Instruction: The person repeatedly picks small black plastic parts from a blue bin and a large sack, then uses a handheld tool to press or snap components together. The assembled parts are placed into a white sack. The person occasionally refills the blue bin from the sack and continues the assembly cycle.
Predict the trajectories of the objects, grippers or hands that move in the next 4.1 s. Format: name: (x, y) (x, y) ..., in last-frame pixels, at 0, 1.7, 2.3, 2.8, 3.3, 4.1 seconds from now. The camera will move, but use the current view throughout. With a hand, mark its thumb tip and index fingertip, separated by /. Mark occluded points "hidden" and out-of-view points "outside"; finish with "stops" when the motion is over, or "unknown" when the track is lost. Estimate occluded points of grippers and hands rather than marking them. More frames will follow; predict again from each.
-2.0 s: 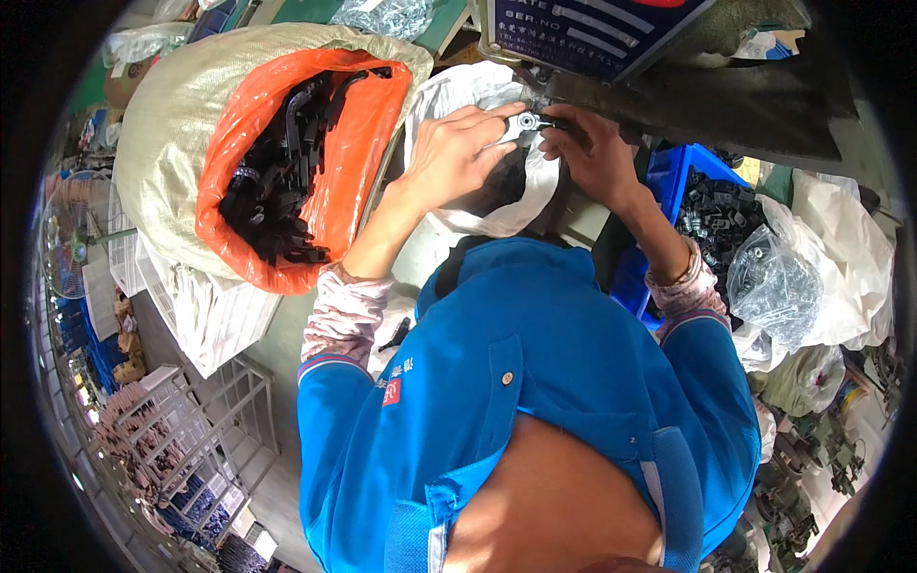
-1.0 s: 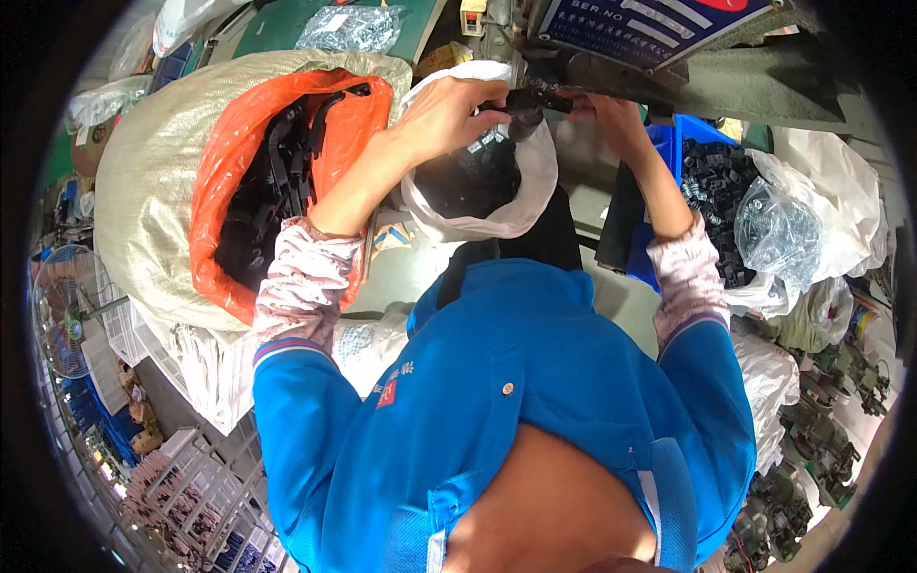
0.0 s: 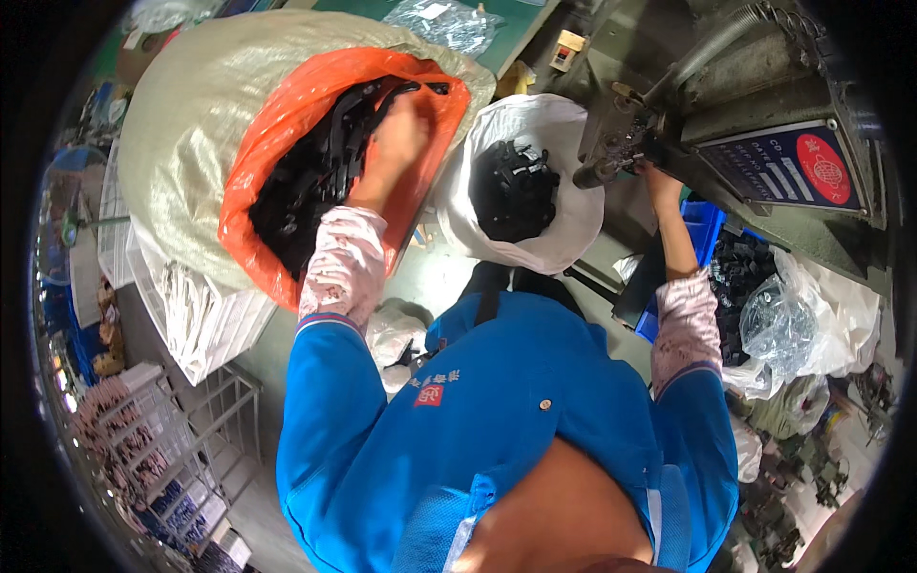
curved black plastic strap: hidden (684, 289) (669, 269) (670, 266) (656, 248) (600, 222)
small black plastic buckle cap: hidden (700, 341) (692, 311) (683, 279) (674, 253) (646, 224)
small metal spring: hidden hidden (685, 294) (694, 283) (682, 250) hidden
left hand: (426, 127)/(414, 110) (690, 316)/(690, 306) (678, 297)/(685, 280) (678, 292)/(681, 273) (678, 265)/(679, 241) (633, 230)/(625, 222)
right hand: (639, 152)/(640, 143) (696, 344)/(702, 336) (681, 315)/(680, 306) (701, 291)/(702, 284) (697, 266)/(695, 244) (663, 231)/(654, 214)

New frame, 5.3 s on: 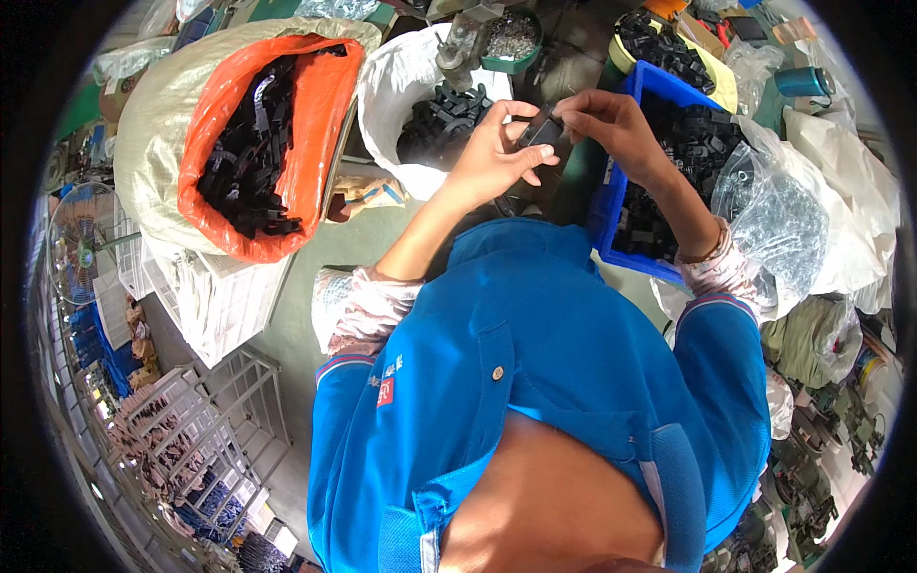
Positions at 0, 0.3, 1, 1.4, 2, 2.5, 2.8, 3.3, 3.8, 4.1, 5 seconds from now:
curved black plastic strap: (527, 143) (543, 125) (532, 110) (538, 93) (445, 95) (446, 69) (446, 52) (458, 53) (447, 47) (440, 52) hidden
small black plastic buckle cap: (547, 127) (557, 117) (542, 101) (547, 82) hidden hidden hidden hidden hidden hidden hidden
black plastic buckle lever: hidden hidden (662, 44) (580, 65) (493, 72) (491, 61) (483, 48) (498, 49) (480, 45) (472, 47) hidden
left hand: (547, 148)/(536, 118) (547, 139)/(533, 135) (534, 116)/(520, 118) (538, 95)/(529, 96) (447, 117)/(431, 112) (424, 90)/(412, 86) (421, 70)/(412, 64) (436, 73)/(445, 52) (428, 68)/(429, 55) (428, 72)/(427, 59) (281, 130)/(265, 123)
right hand: (566, 122)/(556, 113) (589, 111)/(576, 102) (664, 52)/(662, 46) (604, 59)/(588, 54) (496, 83)/(488, 62) (484, 73)/(479, 53) (477, 62)/(474, 41) (490, 65)/(489, 46) (529, 47)/(524, 30) (530, 58)/(524, 43) (504, 39)/(500, 44)

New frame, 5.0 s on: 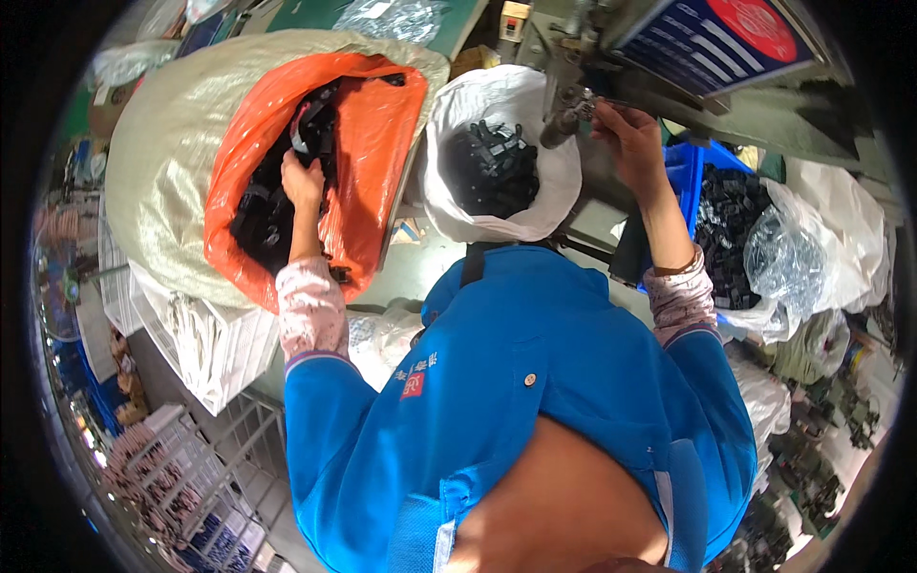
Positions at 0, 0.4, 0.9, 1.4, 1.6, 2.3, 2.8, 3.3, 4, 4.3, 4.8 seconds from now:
curved black plastic strap: (301, 132) (340, 204) (502, 158) (637, 177) (675, 211) (659, 217) (661, 217) (638, 200) (577, 184) (574, 209) (604, 220)
small black plastic buckle cap: hidden hidden hidden (713, 204) (696, 231) (668, 226) (678, 228) (656, 202) (619, 184) (633, 182) (640, 187)
small metal spring: hidden hidden hidden hidden hidden (694, 252) (688, 229) (661, 201) (603, 183) hidden hidden
left hand: (314, 161)/(295, 151) (328, 182)/(326, 182) (505, 181)/(482, 130) (661, 200)/(661, 193) (688, 227)/(686, 217) (664, 224)/(661, 214) (677, 241)/(680, 220) (662, 216)/(661, 191) (604, 191)/(599, 185) (597, 186)/(585, 172) (620, 227)/(623, 203)
right hand: (604, 106)/(596, 108) (571, 102)/(567, 105) (669, 167)/(671, 159) (708, 211)/(712, 194) (704, 241)/(701, 219) (694, 248)/(695, 246) (700, 238)/(696, 225) (682, 206)/(674, 184) (636, 194)/(629, 176) (652, 183)/(638, 167) (659, 183)/(648, 169)

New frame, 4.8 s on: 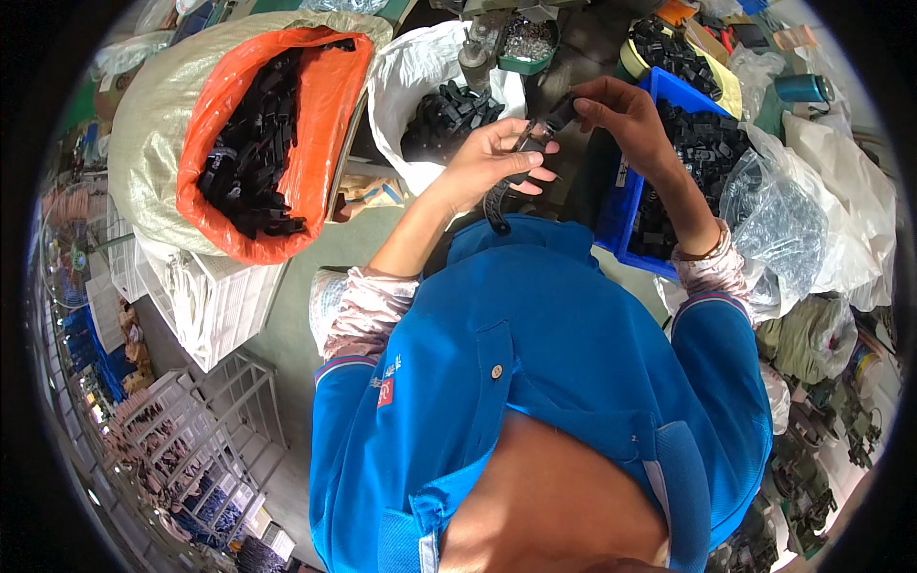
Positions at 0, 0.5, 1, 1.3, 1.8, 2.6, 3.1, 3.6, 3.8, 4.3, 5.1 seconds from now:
curved black plastic strap: (521, 152) (538, 154) (558, 145) (565, 138) (586, 138) (556, 127) (526, 102) (479, 90) (477, 79) (470, 44) (474, 48)
small black plastic buckle cap: (560, 113) (562, 126) (580, 129) (592, 125) (600, 134) (565, 120) hidden hidden hidden hidden hidden
black plastic buckle lever: hidden hidden hidden hidden hidden (644, 34) (571, 78) (525, 68) (525, 67) (508, 48) (505, 48)
left hand: (538, 157)/(546, 134) (552, 160)/(555, 140) (570, 161)/(567, 135) (581, 152)/(565, 121) (587, 144)/(570, 141) (558, 134)/(538, 140) (533, 121)/(510, 123) (481, 112)/(457, 114) (474, 105)/(454, 102) (452, 64)/(461, 34) (455, 68)/(453, 56)
right hand: (580, 106)/(571, 95) (580, 116)/(572, 107) (599, 122)/(594, 115) (613, 120)/(609, 113) (624, 123)/(611, 114) (643, 36)/(646, 30) (582, 82)/(567, 61) (539, 82)/(532, 61) (519, 76)/(514, 58) (499, 60)/(501, 42) (545, 50)/(541, 32)

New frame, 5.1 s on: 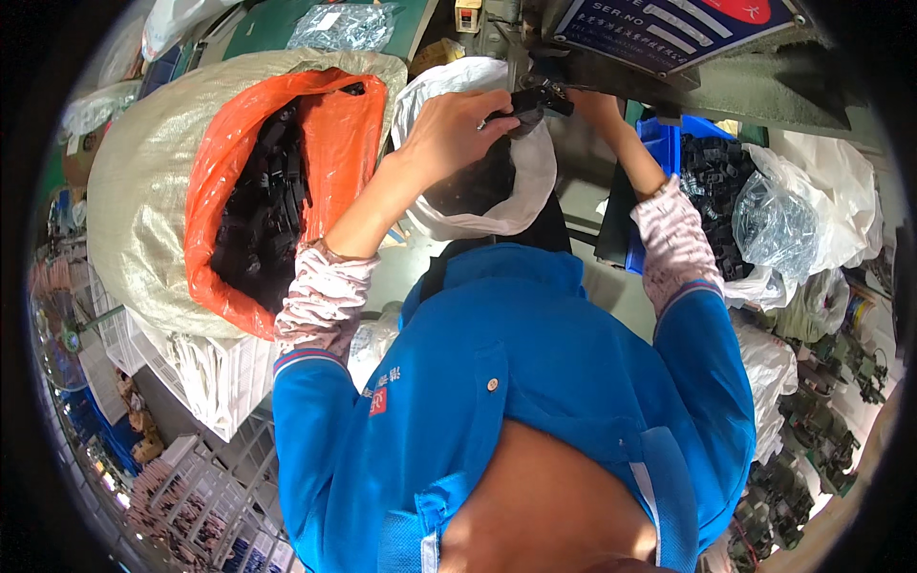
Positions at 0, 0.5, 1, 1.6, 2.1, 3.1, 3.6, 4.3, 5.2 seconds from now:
curved black plastic strap: hidden hidden hidden (235, 232) (380, 219) (478, 251) (489, 243) (484, 226) (512, 208)
left hand: (509, 124)/(504, 109) (518, 124)/(510, 109) (262, 222)/(252, 206) (257, 251)/(250, 241) (400, 221)/(366, 208) (478, 226)/(463, 217) (492, 213)/(481, 209) (494, 199)/(482, 201) (535, 201)/(531, 200)
right hand: (558, 85)/(552, 65) (560, 93)/(559, 79) (565, 85)/(561, 78) (524, 99)/(524, 89) (540, 84)/(542, 80) (621, 99)/(619, 99) (649, 156)/(656, 156) (632, 164)/(640, 163) (657, 197)/(665, 196)

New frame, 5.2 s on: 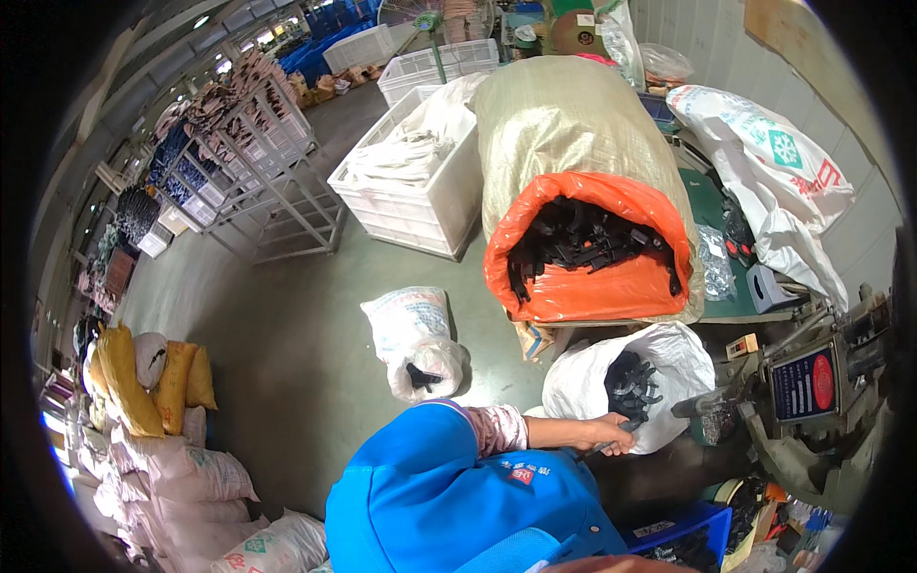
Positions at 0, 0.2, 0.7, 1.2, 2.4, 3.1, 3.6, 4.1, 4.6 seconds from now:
curved black plastic strap: (622, 430) (625, 432) (624, 425) (674, 459) (672, 445) (676, 448) (676, 443) (671, 435) (665, 435)
small metal spring: hidden hidden hidden hidden hidden (693, 468) (691, 455) (674, 448) hidden
left hand: (633, 444)/(631, 442) (634, 446)/(633, 444) (635, 439)/(632, 437) (670, 487)/(679, 473) (671, 472)/(685, 461) (673, 474)/(688, 462) (681, 462)/(698, 451) (673, 450)/(684, 449) (666, 454)/(671, 444)
right hand: (636, 550)/(638, 557) (630, 557)/(633, 563) (643, 563)/(644, 566) (683, 528)/(686, 519) (694, 488)/(699, 478) (693, 479)/(697, 473) (696, 473)/(679, 465) (687, 477)/(684, 462) (682, 478)/(683, 467)

